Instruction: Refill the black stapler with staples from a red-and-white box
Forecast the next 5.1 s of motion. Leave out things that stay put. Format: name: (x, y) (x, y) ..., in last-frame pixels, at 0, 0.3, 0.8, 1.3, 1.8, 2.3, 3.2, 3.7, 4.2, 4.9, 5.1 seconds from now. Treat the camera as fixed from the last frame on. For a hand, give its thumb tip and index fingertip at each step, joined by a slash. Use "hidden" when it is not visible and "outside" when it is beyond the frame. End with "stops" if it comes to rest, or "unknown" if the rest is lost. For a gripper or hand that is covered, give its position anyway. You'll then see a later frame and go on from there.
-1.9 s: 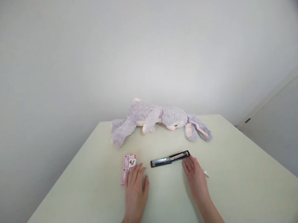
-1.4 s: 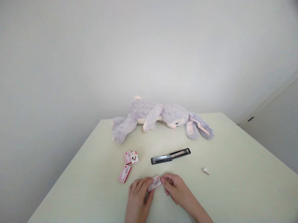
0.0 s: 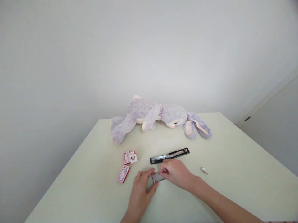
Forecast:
red-and-white staple box: (158, 178) (157, 178) (167, 174) (167, 174) (165, 175) stops
strip of silver staples: hidden (158, 174) (172, 169) (170, 164) (170, 168) stops
left hand: (154, 183)/(155, 171) (155, 184)/(158, 174) (152, 180)/(153, 172) (157, 176)/(159, 173) (161, 182)/(161, 172) stops
right hand: (163, 174)/(163, 174) (162, 176)/(162, 178) (177, 173)/(177, 170) (172, 171)/(170, 171) (170, 171)/(167, 169) (173, 167)/(172, 167) stops

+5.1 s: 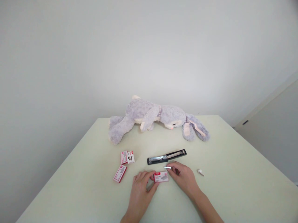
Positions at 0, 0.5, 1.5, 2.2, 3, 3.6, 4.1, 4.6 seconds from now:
strip of silver staples: (168, 167) (168, 167) (167, 167) (166, 167) (166, 166) (166, 167) (167, 167) (157, 163)
left hand: (157, 183)/(157, 174) (157, 182)/(157, 174) (157, 183)/(157, 173) (156, 183)/(157, 173) (157, 183)/(157, 173) (156, 184)/(157, 173) (151, 165)/(151, 158) (152, 169)/(152, 163)
right hand: (170, 170)/(168, 169) (170, 170)/(168, 169) (170, 169)/(167, 168) (170, 168)/(166, 166) (169, 168)/(166, 165) (169, 168)/(166, 166) (169, 168)/(166, 167) (161, 165)/(158, 163)

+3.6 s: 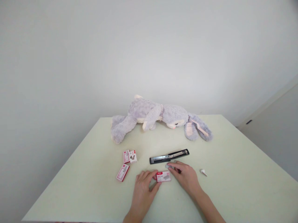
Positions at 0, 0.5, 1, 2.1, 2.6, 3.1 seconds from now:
black stapler: (169, 157) (169, 156) (169, 159) (169, 160) (169, 160) (159, 162)
strip of silver staples: (169, 167) (169, 167) (160, 162) (157, 163) hidden hidden
left hand: (159, 183)/(160, 173) (154, 164)/(153, 158) (155, 168)/(155, 162) (155, 169)/(155, 163) (155, 168)/(155, 162) (151, 168)/(153, 163)
right hand: (171, 168)/(168, 166) (172, 168)/(169, 166) (163, 165)/(160, 163) (164, 166)/(162, 164) (181, 158)/(179, 155) (160, 167)/(162, 161)

